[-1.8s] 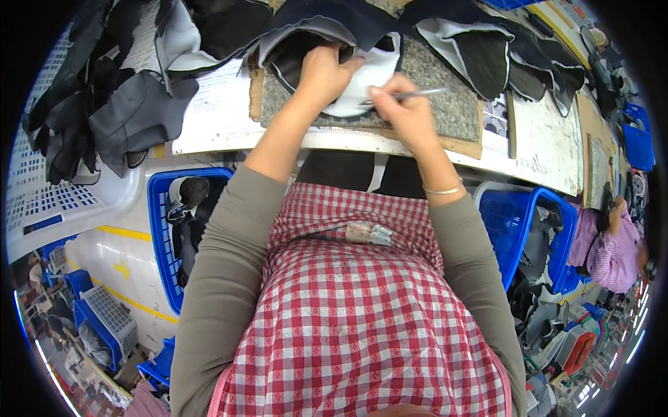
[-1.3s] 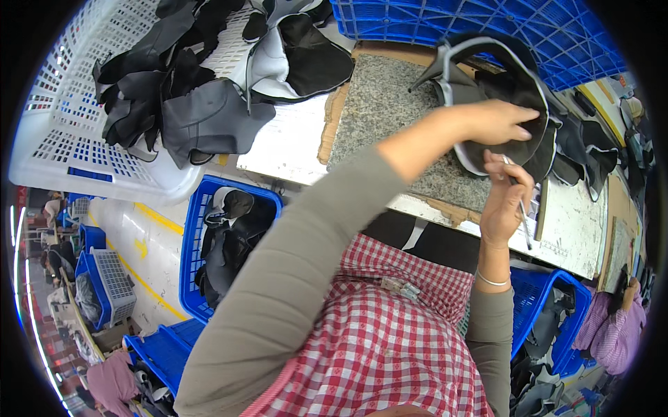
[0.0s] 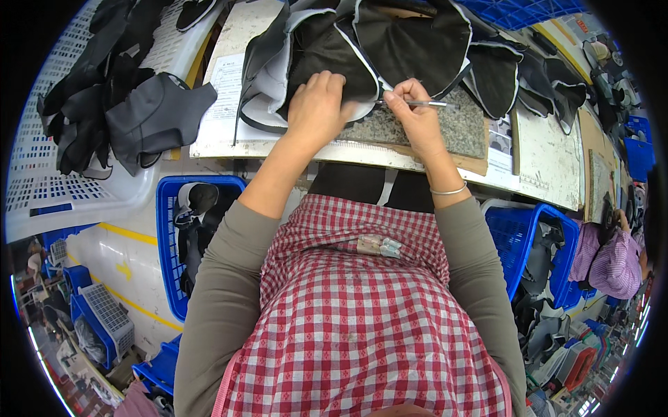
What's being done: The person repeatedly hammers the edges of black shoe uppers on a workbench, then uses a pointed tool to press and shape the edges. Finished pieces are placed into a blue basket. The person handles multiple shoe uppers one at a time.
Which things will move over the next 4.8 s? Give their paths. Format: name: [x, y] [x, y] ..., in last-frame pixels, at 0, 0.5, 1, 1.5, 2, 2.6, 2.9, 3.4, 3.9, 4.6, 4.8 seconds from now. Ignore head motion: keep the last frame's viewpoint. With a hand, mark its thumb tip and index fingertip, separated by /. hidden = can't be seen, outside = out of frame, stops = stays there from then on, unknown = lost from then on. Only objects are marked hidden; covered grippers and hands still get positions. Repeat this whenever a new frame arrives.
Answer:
silver pen-like tool: [415, 103] [409, 99] [487, 90] [558, 122] [537, 131] [509, 143] [510, 149] [524, 182] [436, 136] [424, 116] [418, 116]
black shoe upper: [412, 42] [412, 42] [412, 42] [508, 59] [553, 74] stops
black shoe upper: [305, 65] [304, 71] [322, 72] outside [446, 25] stops
black shoe upper: [157, 117] [157, 117] [157, 117] [157, 117] [157, 117] [160, 144] [140, 158] [161, 90] [331, 63] [331, 71] [332, 72]
left hand: [353, 103]/[342, 82] [341, 90]/[332, 79] [301, 65]/[279, 26] unknown
right hand: [386, 93]/[392, 97] [371, 95]/[383, 100] [469, 62]/[483, 64] [550, 62]/[559, 76] [552, 111]/[549, 106] [495, 98]/[489, 90] [492, 108]/[486, 105] [515, 145]/[495, 128] [396, 120]/[404, 122] [388, 105]/[399, 112] [384, 109]/[396, 114]

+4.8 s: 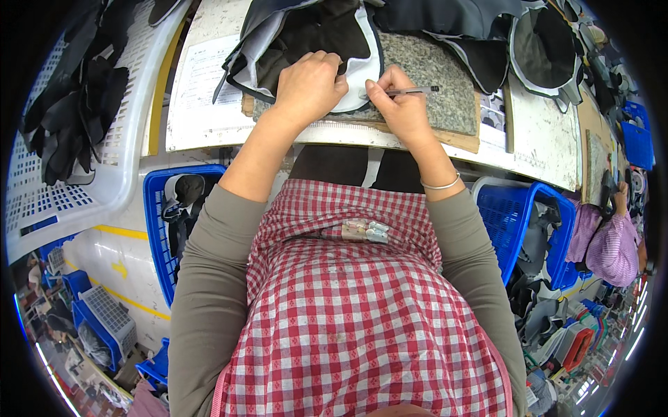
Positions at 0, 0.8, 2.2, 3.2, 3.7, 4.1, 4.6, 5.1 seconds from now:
silver pen-like tool: [403, 92] [514, 196] [391, 95] [405, 102] [445, 115] [449, 138] [446, 129] [449, 153]
black shoe upper: [308, 50] [456, 26] [531, 72] stops
black shoe upper: hidden hidden [239, 58] [250, 60] [452, 61] [454, 71] stops
black shoe upper: hidden [151, 1] [151, 1] [151, 1] [151, 1] outside outside outside
left hand: [340, 78]/[332, 66] outside [312, 113]/[323, 73] [215, 51]/[198, 27] outside [175, 8]/[171, 4] [173, 6]/[165, 0] outside
right hand: [364, 86]/[378, 91] [503, 181]/[491, 152] [351, 84]/[360, 81] [388, 88]/[391, 95] [415, 84]/[405, 73] [427, 114]/[413, 114] [420, 103]/[406, 103] [419, 122]/[409, 124]

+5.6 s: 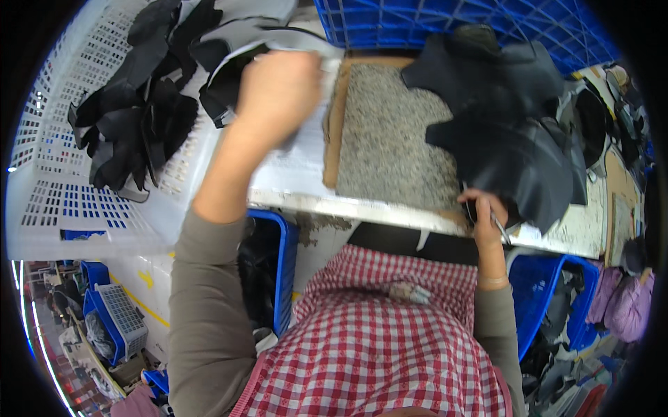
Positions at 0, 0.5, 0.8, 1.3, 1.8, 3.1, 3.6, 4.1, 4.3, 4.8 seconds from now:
silver pen-like tool: [495, 221] [432, 179] [421, 175] [421, 174] [572, 193] [609, 289] [567, 219] [464, 127] [464, 145] [462, 183]
black shoe upper: [506, 162] [506, 162] [506, 162] [506, 162] [506, 162] [576, 211] [586, 119] stops
black shoe upper: [256, 68] [369, 119] [369, 119] [368, 124] [512, 93] [500, 119] stops
black shoe upper: hidden hidden hidden [162, 126] [162, 126] [142, 128] [375, 119] [427, 173] [363, 153] [358, 145]
left hand: [318, 73]/[305, 68] [376, 165]/[386, 142] [374, 149]/[386, 137] [375, 144]/[380, 132] [526, 133]/[520, 109] [93, 152]/[86, 154] [334, 35]/[323, 39] [454, 123]/[469, 107] [405, 181]/[403, 145] [392, 159]/[386, 146]
right hand: [478, 196]/[463, 195] [402, 171]/[408, 170] [389, 170]/[400, 172] [393, 173]/[404, 176] [565, 178]/[562, 187] [619, 262]/[627, 246] [541, 162]/[536, 147] [420, 121]/[420, 101] [433, 133]/[430, 128] [424, 175]/[430, 176]

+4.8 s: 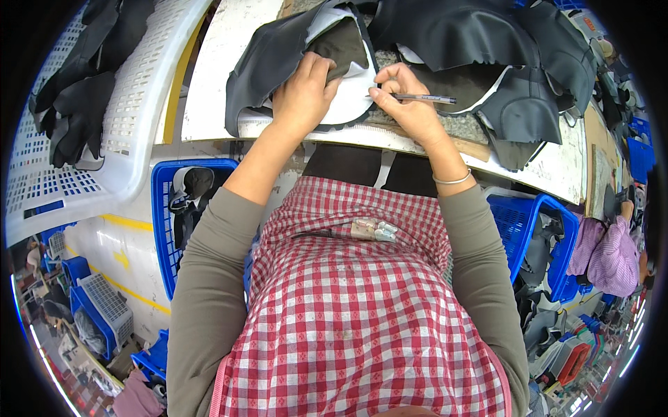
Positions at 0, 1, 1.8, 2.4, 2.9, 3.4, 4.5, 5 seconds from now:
silver pen-like tool: [413, 97] [421, 106] [423, 110] [423, 99] [379, 71] [411, 77] [314, 64] [439, 75]
black shoe upper: [297, 68] [276, 7] [207, 92] stops
black shoe upper: [81, 117] [81, 117] [86, 108] [274, 42] [272, 47] [275, 47] [282, 19] [261, 49]
black shoe upper: hidden hidden hidden [112, 136] [112, 136] [112, 136] [81, 131] [295, 46]
left hand: [337, 80]/[329, 68] [335, 8]/outside [71, 92]/[70, 88] [314, 109]/[298, 74] [321, 73]/[316, 64] [301, 48]/[281, 34] [92, 106]/[90, 109] [328, 117]/[333, 96]
right hand: [369, 90]/[377, 92] [387, 92]/[384, 92] [386, 97]/[388, 104] [386, 82]/[388, 78] [342, 70]/[356, 74] [365, 72]/[371, 77] [295, 70]/[296, 44] [453, 60]/[413, 46]

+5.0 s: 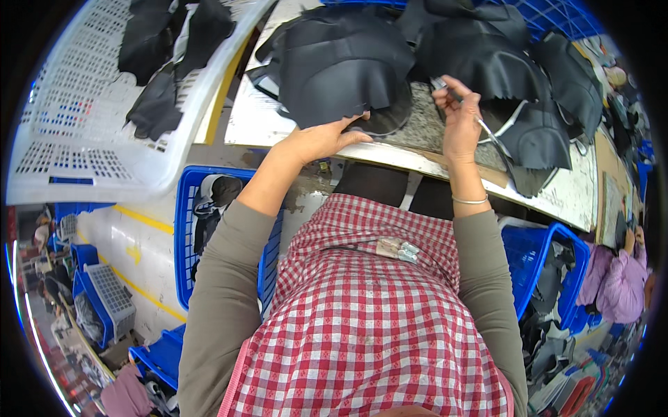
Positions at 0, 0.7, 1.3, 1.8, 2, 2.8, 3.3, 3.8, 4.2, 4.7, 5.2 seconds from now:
silver pen-like tool: [464, 106] [430, 116] [482, 139] [413, 58] [411, 67] [433, 90] [445, 126] [416, 117] [412, 118] [434, 126] [424, 135]
black shoe upper: [339, 71] [339, 75] [360, 8] [404, 25] [401, 29] [409, 34] [432, 55] stops
black shoe upper: [157, 104] [157, 104] [157, 104] [157, 104] [146, 114] [123, 109] [316, 68] [316, 78] [316, 77] [250, 31] [247, 43]
left hand: [364, 139]/[370, 120] [368, 104]/[357, 85] outside [250, 57]/[249, 52] [166, 65]/[153, 66] [116, 100]/[111, 107] [348, 133]/[346, 101] [366, 104]/[346, 105] [366, 109]/[345, 100] [211, 2]/outside [199, 8]/[176, 7]
right hand: [477, 93]/[442, 79] [396, 111]/[408, 116] [461, 127]/[448, 110] [385, 49]/[385, 35] [388, 56]/[386, 44] [413, 78]/[402, 66] [422, 104]/[407, 102] [386, 108]/[398, 114] [387, 109]/[398, 117] [400, 115]/[411, 123] [390, 128]/[403, 131]

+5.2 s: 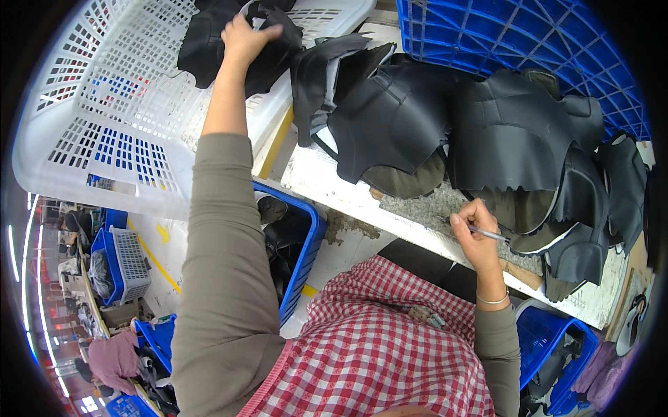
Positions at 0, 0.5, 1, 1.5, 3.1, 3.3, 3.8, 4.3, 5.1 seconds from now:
silver pen-like tool: [480, 230] [491, 222] [486, 218] [506, 231] [409, 174] [398, 181] [403, 188] [406, 176] [407, 117]
black shoe upper: [269, 50] [226, 100] [349, 121] [337, 106] [369, 62] [346, 72] [346, 72] [346, 72] hidden
black shoe upper: [205, 47] [205, 47] [205, 47] [205, 47] [205, 47] [205, 47] [221, 30] [220, 62] [247, 133]
left hand: [276, 26]/[251, 17] [183, 10]/[194, 7] [357, 186]/[359, 142] [384, 155]/[387, 137] [388, 103]/[394, 74] [250, 28]/[262, 20] [229, 44]/[228, 40] [169, 48]/[175, 38] [215, 49]/[221, 44]
right hand: [451, 216]/[461, 221] [462, 207]/[469, 214] [462, 206]/[467, 211] [483, 205]/[485, 208] [393, 185]/[392, 157] [383, 173]/[383, 145] [385, 174]/[388, 153] [388, 164]/[388, 146] [346, 111]/[375, 106]

